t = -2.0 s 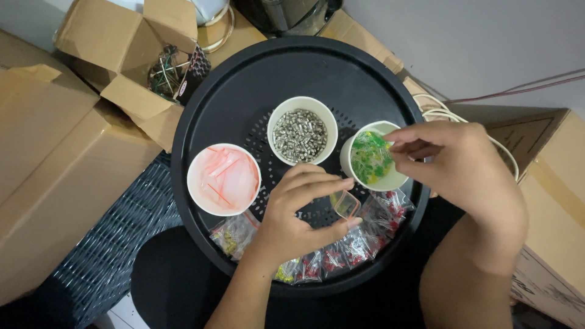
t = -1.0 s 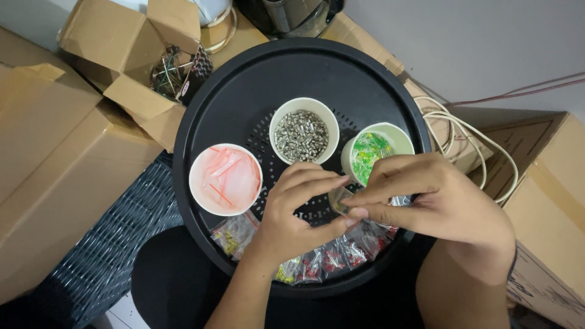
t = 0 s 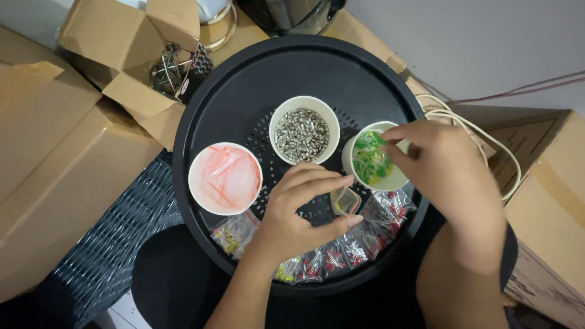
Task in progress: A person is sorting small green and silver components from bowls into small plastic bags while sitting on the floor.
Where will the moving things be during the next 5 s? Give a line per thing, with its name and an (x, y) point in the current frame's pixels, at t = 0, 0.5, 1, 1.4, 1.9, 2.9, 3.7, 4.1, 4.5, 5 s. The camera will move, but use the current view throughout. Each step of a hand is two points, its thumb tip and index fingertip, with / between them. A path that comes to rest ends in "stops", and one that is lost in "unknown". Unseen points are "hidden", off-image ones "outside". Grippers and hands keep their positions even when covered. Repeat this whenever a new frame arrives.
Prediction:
small clear zip bag with yellow LEDs: (345, 201) (344, 202) (344, 202) (345, 202) (344, 202) (346, 203) (343, 195) (343, 194) (347, 194) (322, 179)
left hand: (354, 221)/(349, 181) (354, 223)/(351, 182) (353, 223)/(350, 184) (355, 222)/(352, 182) (354, 223)/(350, 182) (355, 225)/(352, 183) (347, 208)/(345, 180) (347, 218)/(335, 200) (345, 199)/(341, 177) (329, 184)/(316, 167)
right hand: (390, 152)/(388, 133) (367, 164)/(376, 167) (367, 169)/(370, 165) (376, 166)/(372, 155) (388, 165)/(378, 153) (378, 216)/(381, 200) (375, 195)/(372, 178) (376, 181)/(373, 159) (373, 177)/(371, 158) (353, 220)/(359, 181)

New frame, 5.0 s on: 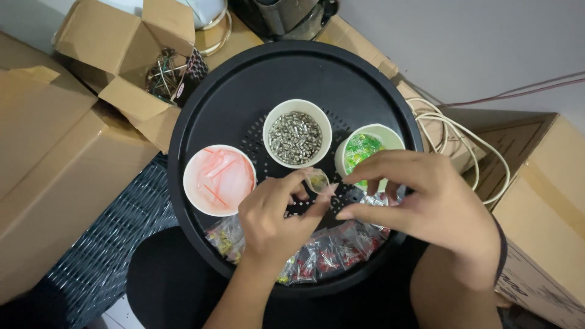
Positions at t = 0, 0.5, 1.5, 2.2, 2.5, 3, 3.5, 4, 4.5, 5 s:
small clear zip bag with yellow LEDs: (317, 182) (314, 186) (325, 183) (325, 216) (324, 242) (329, 252) (324, 242) (331, 265) (327, 282) (312, 284)
left hand: (325, 186)/(311, 169) (318, 188)/(306, 175) (314, 189)/(307, 183) (320, 213)/(306, 192) (322, 223)/(314, 225) (325, 238)/(321, 240) (329, 256)/(317, 228) (326, 273)/(322, 258) (315, 296)/(312, 277) (301, 303)/(292, 281)
right hand: (347, 222)/(353, 183) (336, 205)/(337, 191) (341, 201)/(341, 188) (346, 207)/(341, 207) (337, 238)/(338, 232) (335, 239)/(336, 236) (332, 235)/(328, 223) (336, 262)/(334, 245) (333, 268)/(331, 251) (318, 271)/(316, 263)

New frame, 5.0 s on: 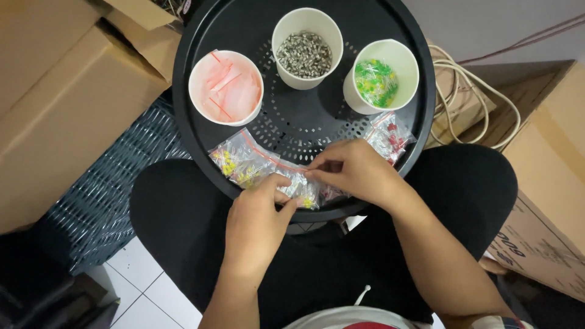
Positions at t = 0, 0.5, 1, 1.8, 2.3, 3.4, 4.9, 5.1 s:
small clear zip bag with yellow LEDs: (306, 189) (303, 189) (295, 181) stops
small clear zip bag with red strip: hidden hidden hidden (215, 87) (213, 99) (326, 73) (316, 79) (323, 77)
left hand: (295, 206)/(288, 187) (294, 207)/(286, 189) (243, 140)/(227, 121) (211, 110)/(207, 109) (214, 111)/(201, 121) (327, 67)/(325, 56) (328, 97)/(311, 69) (334, 103)/(322, 63)
right hand: (312, 178)/(311, 172) (306, 176)/(307, 159) (268, 118)/(273, 109) (236, 78)/(234, 74) (236, 106)/(249, 96) (340, 87)/(331, 74) (332, 96)/(327, 71) (327, 98)/(330, 64)

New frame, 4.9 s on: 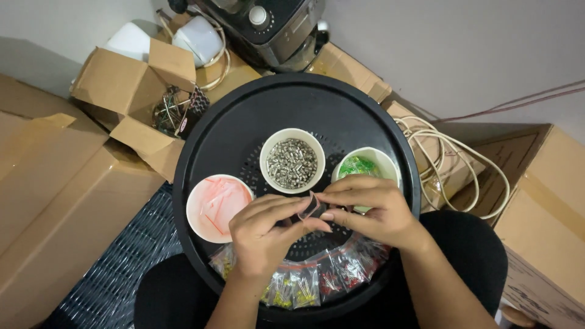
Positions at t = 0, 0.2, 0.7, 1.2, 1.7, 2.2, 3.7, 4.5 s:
small clear zip bag with red strip: (312, 208) (317, 205) (328, 203) (314, 213) (320, 214) (316, 210) (315, 243) (309, 229)
left hand: (325, 225)/(305, 203) (331, 232)/(315, 198) (320, 220)/(320, 201) (314, 217)/(302, 211) (316, 214)/(315, 203) (313, 231)/(306, 214) (340, 261)/(323, 220) (332, 245)/(316, 203)
right hand: (329, 220)/(321, 199) (324, 221)/(323, 191) (328, 216)/(326, 189) (330, 216)/(327, 205) (333, 209)/(330, 202) (325, 211)/(317, 214) (319, 205)/(306, 209) (323, 233)/(318, 218)

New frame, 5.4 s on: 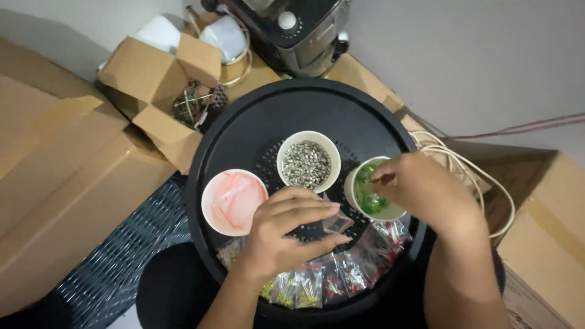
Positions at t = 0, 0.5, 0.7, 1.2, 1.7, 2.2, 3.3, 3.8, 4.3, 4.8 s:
paper cup of green and yellow LEDs: (376, 188) (376, 188) (376, 188) (376, 188) (380, 187) (368, 197) stops
right hand: (379, 190)/(376, 181) (373, 197)/(374, 200) (379, 186)/(375, 180) (378, 186)/(377, 179) (373, 199)/(377, 180) (369, 217)/(368, 212) (360, 213)/(361, 207) (353, 207)/(360, 205) (356, 209)/(355, 205) (367, 211)/(357, 200)

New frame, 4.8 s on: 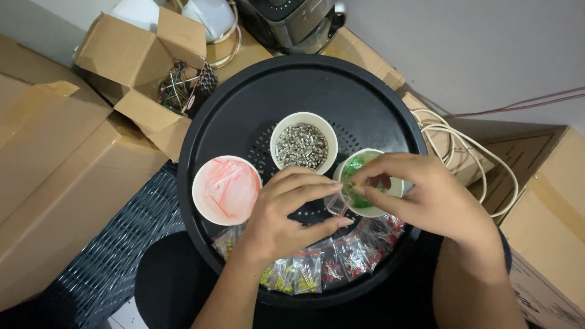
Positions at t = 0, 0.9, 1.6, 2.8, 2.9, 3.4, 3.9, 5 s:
small yellow LED: (351, 186) (341, 198) hidden hidden hidden hidden hidden hidden
right hand: (366, 196)/(355, 184) (356, 217)/(349, 204) (356, 203)/(352, 196) (374, 188)/(365, 171) (375, 181)/(365, 159) (360, 206)/(366, 199) (371, 188)/(370, 182) (370, 183)/(358, 166)

